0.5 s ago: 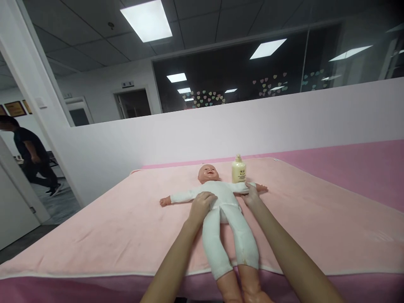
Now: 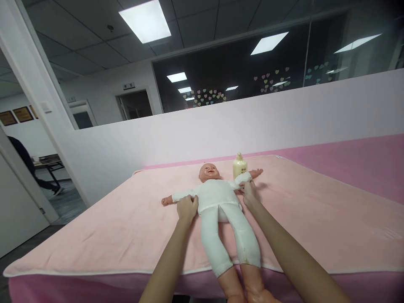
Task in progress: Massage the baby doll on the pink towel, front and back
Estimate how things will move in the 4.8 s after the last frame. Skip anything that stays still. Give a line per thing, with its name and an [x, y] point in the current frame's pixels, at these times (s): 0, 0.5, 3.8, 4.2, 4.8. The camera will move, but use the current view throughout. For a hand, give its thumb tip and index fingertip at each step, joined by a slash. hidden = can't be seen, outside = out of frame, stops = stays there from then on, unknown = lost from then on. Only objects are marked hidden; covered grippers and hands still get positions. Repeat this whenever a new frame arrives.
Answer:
baby doll with white cloth body: [220, 210] [211, 207] [216, 208] stops
left hand: [197, 197]/[197, 202] [186, 186]/[189, 187] [194, 192]/[195, 185] [194, 192]/[194, 185] [196, 186]/[197, 190]
right hand: [239, 183]/[242, 178] [228, 181]/[229, 174] unknown

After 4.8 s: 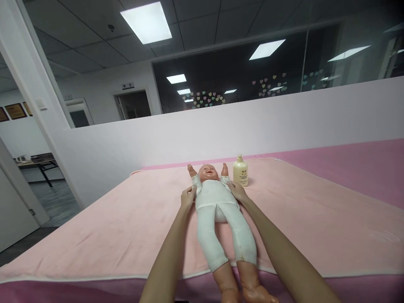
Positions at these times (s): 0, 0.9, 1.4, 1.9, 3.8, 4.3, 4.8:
left hand: [197, 187]/[198, 192] [195, 195]/[195, 191] [196, 188]/[195, 193] [196, 188]/[196, 193] [193, 189]/[189, 186] [184, 190]/[182, 188] [184, 189]/[181, 188]
right hand: [227, 183]/[225, 185] [235, 191]/[234, 186] [230, 186]/[227, 184] [229, 187]/[227, 186] [233, 183]/[237, 176] [242, 181]/[239, 179] [240, 184]/[239, 182]

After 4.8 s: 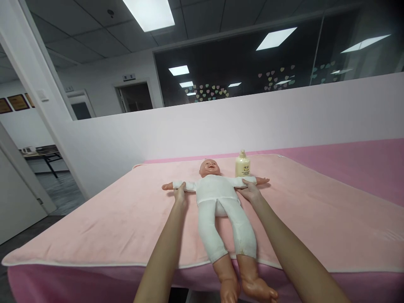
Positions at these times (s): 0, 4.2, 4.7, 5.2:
left hand: [185, 183]/[182, 182] [197, 181]/[198, 181] unknown
right hand: [241, 180]/[240, 177] [225, 179]/[228, 178] unknown

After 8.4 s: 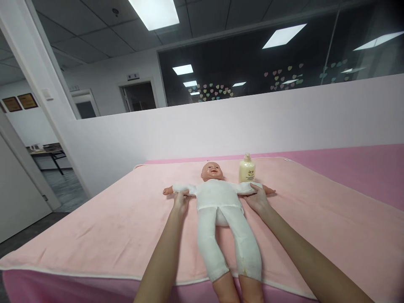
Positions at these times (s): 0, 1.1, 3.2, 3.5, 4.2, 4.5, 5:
left hand: [189, 191]/[186, 187] [186, 185]/[188, 182] [200, 184]/[200, 187] [203, 187]/[198, 185] [192, 190]/[188, 187] stops
right hand: [249, 184]/[247, 181] [249, 188]/[248, 185] [231, 186]/[231, 185] [230, 190]/[229, 185] unknown

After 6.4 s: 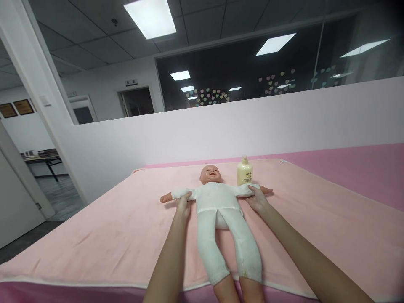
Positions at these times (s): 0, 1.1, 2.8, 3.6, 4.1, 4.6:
right hand: [247, 187]/[247, 183] [247, 186]/[246, 184] [278, 189]/[280, 188] [235, 195]/[234, 199] stops

